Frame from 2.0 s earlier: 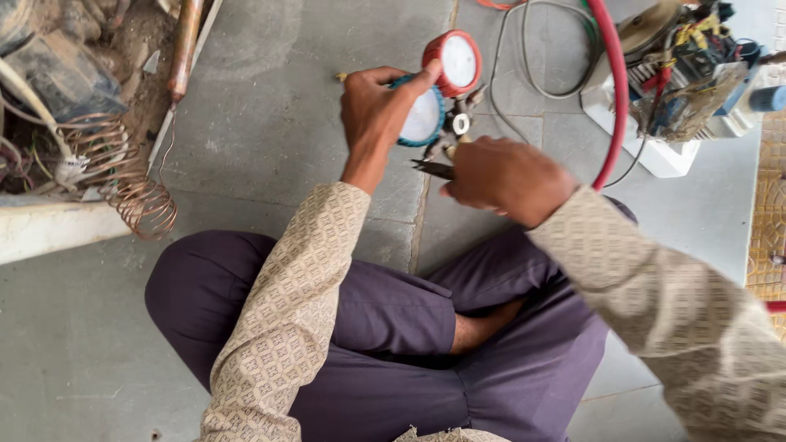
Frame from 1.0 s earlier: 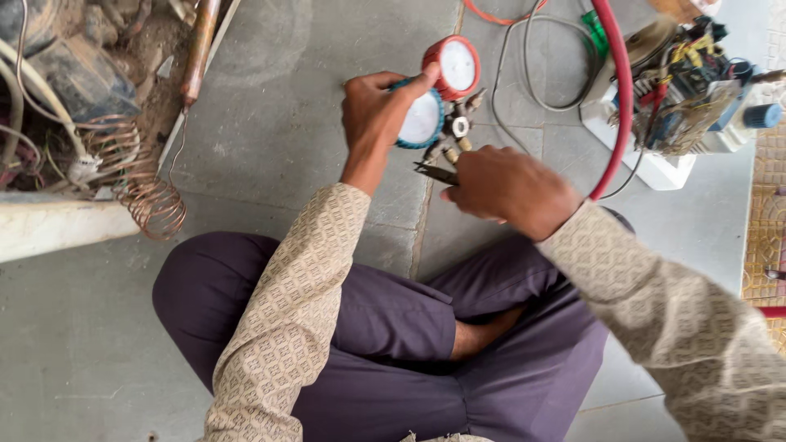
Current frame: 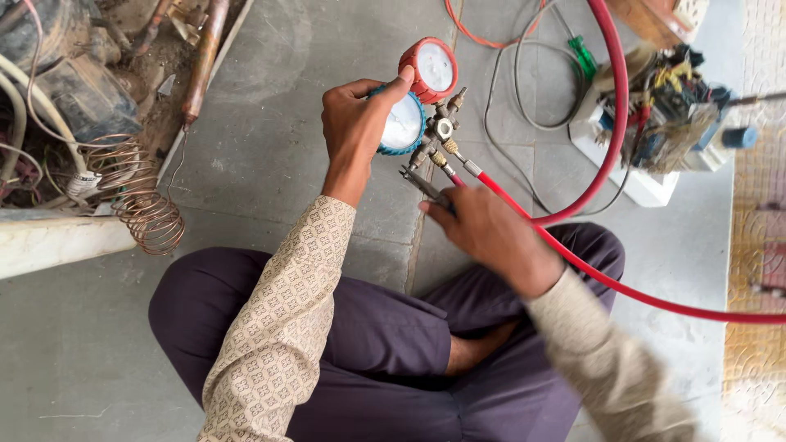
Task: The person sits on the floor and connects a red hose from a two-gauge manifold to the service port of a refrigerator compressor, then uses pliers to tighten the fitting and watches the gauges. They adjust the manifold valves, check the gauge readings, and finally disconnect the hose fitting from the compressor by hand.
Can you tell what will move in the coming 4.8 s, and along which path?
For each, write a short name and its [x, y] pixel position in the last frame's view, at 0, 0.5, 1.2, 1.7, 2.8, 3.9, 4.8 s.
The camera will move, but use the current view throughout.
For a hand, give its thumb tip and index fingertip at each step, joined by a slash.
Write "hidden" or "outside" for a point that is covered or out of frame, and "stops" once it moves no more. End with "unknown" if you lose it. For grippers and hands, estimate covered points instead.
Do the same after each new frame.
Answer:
red and blue two-gauge manifold: [421, 106] [428, 117] [427, 107] [421, 105] [424, 107] [425, 111] [433, 121]
blue-handled pliers: [431, 193] [434, 200] [431, 242] [425, 250] [425, 206] [429, 206] [421, 214]
left hand: [411, 72]/[403, 96] [427, 93]/[408, 110] [416, 76]/[404, 101] [410, 72]/[401, 102] [409, 70]/[400, 115] [416, 74]/[405, 101] [419, 83]/[409, 122]
right hand: [422, 211]/[448, 214] [416, 208]/[445, 206] [424, 265]/[402, 257] [417, 273]/[410, 270] [404, 232]/[427, 237] [420, 225]/[430, 235] [408, 221]/[413, 245]

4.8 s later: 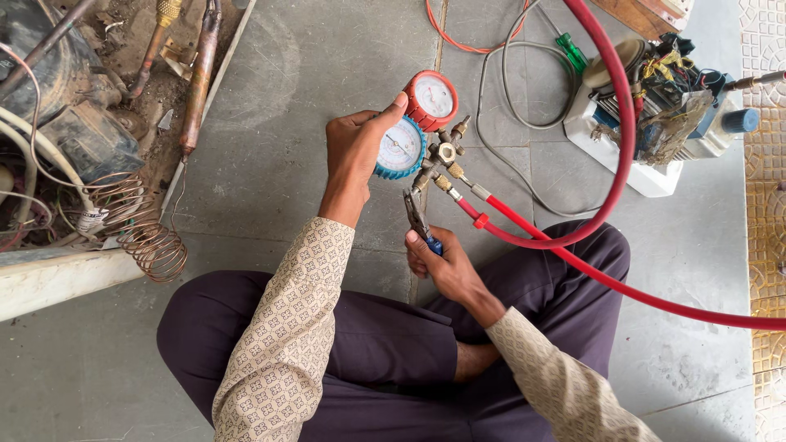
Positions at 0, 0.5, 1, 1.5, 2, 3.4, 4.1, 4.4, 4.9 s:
blue-handled pliers: [419, 223] [427, 219] [420, 223] [411, 219] [412, 223] [419, 216] [423, 213] [417, 200] [418, 237]
left hand: [403, 96]/[398, 135] [395, 90]/[394, 124] [401, 98]/[398, 132] [402, 99]/[401, 126] [402, 95]/[395, 135] [401, 98]/[401, 127] [397, 98]/[390, 122] stops
right hand: [405, 232]/[413, 254] [415, 235]/[418, 244] [413, 236]/[403, 242] [374, 233]/[394, 239] [378, 246]/[410, 252] [410, 231]/[404, 236] [419, 227]/[438, 238] [439, 211]/[456, 209] [412, 254]/[399, 244]

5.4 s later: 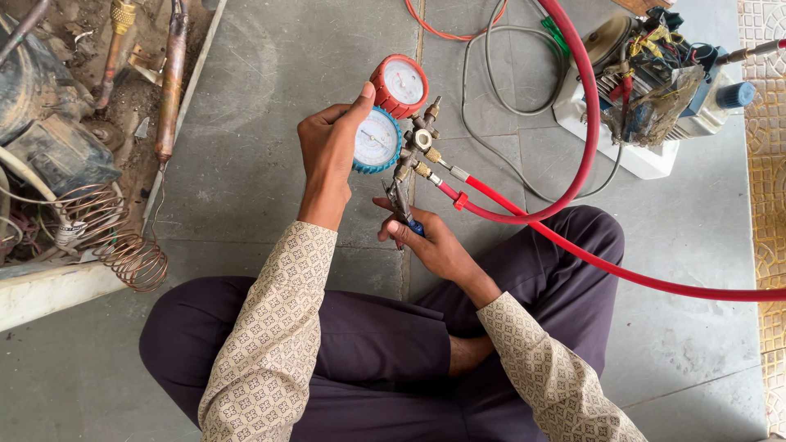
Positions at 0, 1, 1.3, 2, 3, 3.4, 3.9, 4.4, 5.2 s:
blue-handled pliers: [403, 210] [411, 195] [403, 207] [399, 210] [388, 212] [385, 212] [406, 210] [406, 212] [400, 212]
left hand: [370, 87]/[374, 118] [373, 83]/[372, 107] [367, 87]/[367, 123] [367, 88]/[365, 120] [369, 91]/[375, 115] [365, 87]/[363, 127] [385, 99]/[372, 121] [375, 91]/[378, 123] [368, 88]/[374, 122]
right hand: [388, 223]/[375, 202] [411, 215]/[444, 221] [394, 225]/[384, 219] [388, 226]/[388, 234] [353, 225]/[367, 229] [361, 219]/[376, 233] [398, 227]/[436, 243] [394, 223]/[400, 238] [373, 237]/[410, 240]

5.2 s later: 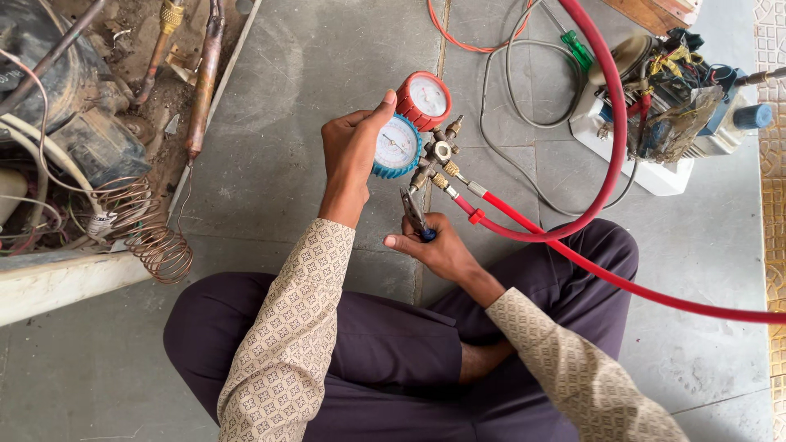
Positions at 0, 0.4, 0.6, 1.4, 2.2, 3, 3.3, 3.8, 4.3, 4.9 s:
red and blue two-gauge manifold: [418, 131] [419, 138] [424, 144] [416, 132] [415, 133] [417, 132] [415, 131] [407, 139] [393, 140] [396, 137]
blue-handled pliers: [415, 217] [426, 219] [433, 211] [415, 216] [419, 214] [423, 216] [419, 215] [405, 225] [402, 214] [403, 198]
left hand: [392, 95]/[395, 128] [404, 101]/[396, 123] [413, 110]/[400, 132] [393, 98]/[394, 121] [402, 99]/[391, 124] [395, 96]/[396, 127] [393, 95]/[395, 123] [383, 113]/[384, 123] [373, 106]/[364, 119] [379, 103]/[370, 120]
right hand: [388, 241]/[424, 246] [415, 241]/[447, 250] [424, 237]/[465, 237] [403, 226]/[391, 235] [407, 227]/[428, 249] [413, 230]/[413, 242] [404, 225]/[416, 248] [403, 250]/[386, 232] [393, 227]/[412, 246] [405, 219]/[438, 228]

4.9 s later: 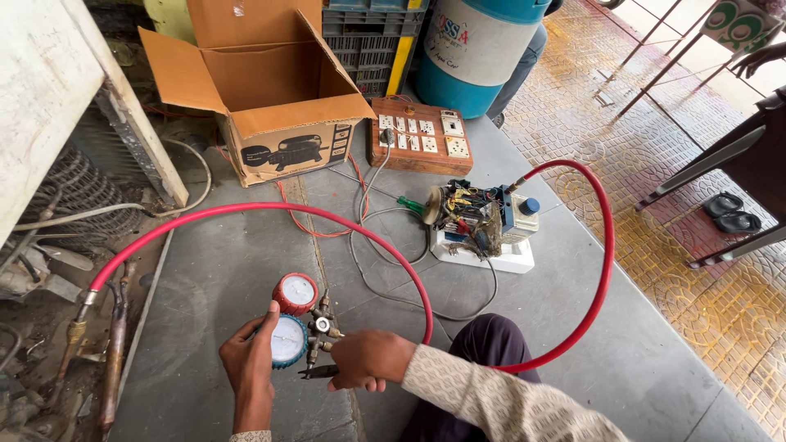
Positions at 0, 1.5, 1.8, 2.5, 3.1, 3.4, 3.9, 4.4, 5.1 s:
blue-handled pliers: [324, 371] hidden hidden [338, 387] [325, 388] stops

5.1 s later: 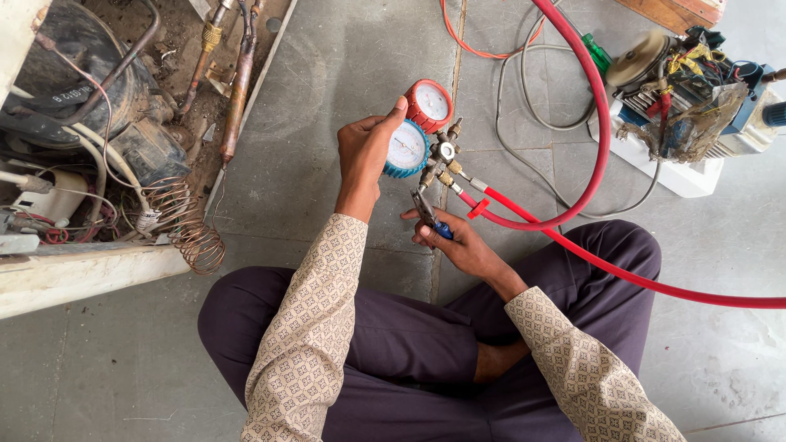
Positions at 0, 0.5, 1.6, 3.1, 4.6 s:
left hand: [403, 102]/[405, 134] [404, 101]/[405, 135] [404, 101]/[406, 128] [418, 109]/[411, 130] [421, 109]/[409, 128]
right hand: [420, 230]/[405, 219] [423, 232]/[427, 241] [430, 234]/[422, 231] [436, 234]/[451, 233] [424, 228]/[443, 224]

